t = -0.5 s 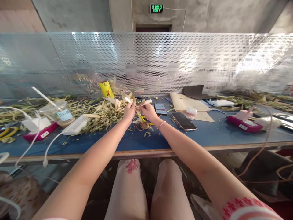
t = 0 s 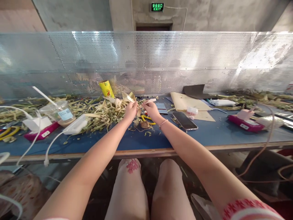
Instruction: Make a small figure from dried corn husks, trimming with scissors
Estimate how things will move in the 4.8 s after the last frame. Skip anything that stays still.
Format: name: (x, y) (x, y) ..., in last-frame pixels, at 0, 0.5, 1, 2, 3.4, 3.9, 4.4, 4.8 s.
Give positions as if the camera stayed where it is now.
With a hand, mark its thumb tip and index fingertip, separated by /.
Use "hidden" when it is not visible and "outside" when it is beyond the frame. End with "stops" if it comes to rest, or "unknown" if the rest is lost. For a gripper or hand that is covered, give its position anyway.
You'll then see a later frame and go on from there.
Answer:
right hand: (142, 104)/(143, 107) (142, 103)/(143, 106) (143, 103)/(144, 105) (142, 102)/(142, 105) (144, 102)/(146, 104) (143, 100)/(146, 103) (144, 100)/(147, 104) (145, 103)/(145, 100)

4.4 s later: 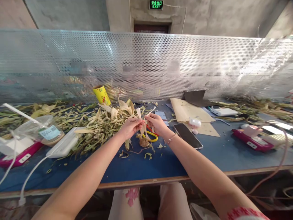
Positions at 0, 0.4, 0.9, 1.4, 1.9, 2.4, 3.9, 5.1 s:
right hand: (145, 116)/(148, 120) (146, 119)/(146, 115) (149, 120)/(148, 112) (143, 122)/(139, 122) (143, 118)/(146, 120) (147, 114)/(146, 117) (144, 117)/(144, 117) (142, 121)/(143, 121)

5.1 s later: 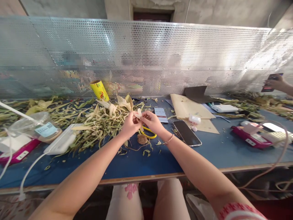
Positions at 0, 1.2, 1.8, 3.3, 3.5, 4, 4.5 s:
right hand: (140, 118)/(142, 118) (143, 120)/(145, 118) (142, 119)/(141, 116) (145, 111)/(146, 114) (145, 111)/(146, 114) stops

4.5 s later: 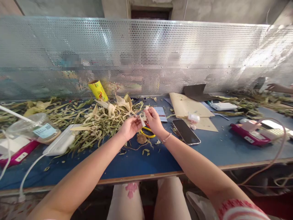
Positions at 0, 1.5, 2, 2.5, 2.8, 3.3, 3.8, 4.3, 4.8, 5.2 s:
right hand: (146, 110)/(146, 113) (145, 112)/(146, 113) (140, 116)/(145, 120) (139, 116)/(145, 122) (148, 109)/(149, 114) (144, 112)/(144, 116) (141, 114)/(143, 121) (143, 112)/(146, 119) (141, 115)/(143, 117) (141, 113)/(143, 116)

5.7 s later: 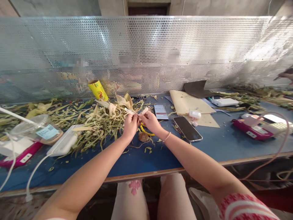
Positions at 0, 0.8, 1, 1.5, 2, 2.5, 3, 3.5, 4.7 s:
left hand: (139, 112)/(138, 119) (137, 111)/(135, 119) (137, 111)/(137, 118) (138, 112)/(136, 118) (135, 112)/(135, 118) (136, 111)/(136, 117) (136, 113)/(134, 112) (141, 113)/(142, 111) (140, 115)/(136, 119)
right hand: (139, 115)/(142, 117) (141, 112)/(143, 116) (142, 111)/(144, 115) (140, 115)/(141, 118) (139, 115)/(143, 119) (142, 111)/(146, 117) (148, 107)/(149, 112) (146, 108)/(148, 114) (142, 115)/(141, 115)

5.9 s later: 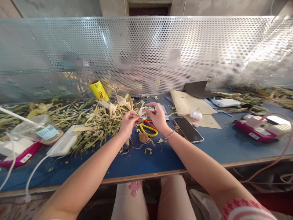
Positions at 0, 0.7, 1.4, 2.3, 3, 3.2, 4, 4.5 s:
right hand: (147, 111)/(148, 106) (143, 116)/(141, 114) (140, 114)/(141, 115) (139, 116)/(143, 119) (143, 115)/(141, 114) (140, 117)/(138, 117) (143, 117)/(141, 116) (146, 116)/(140, 115)

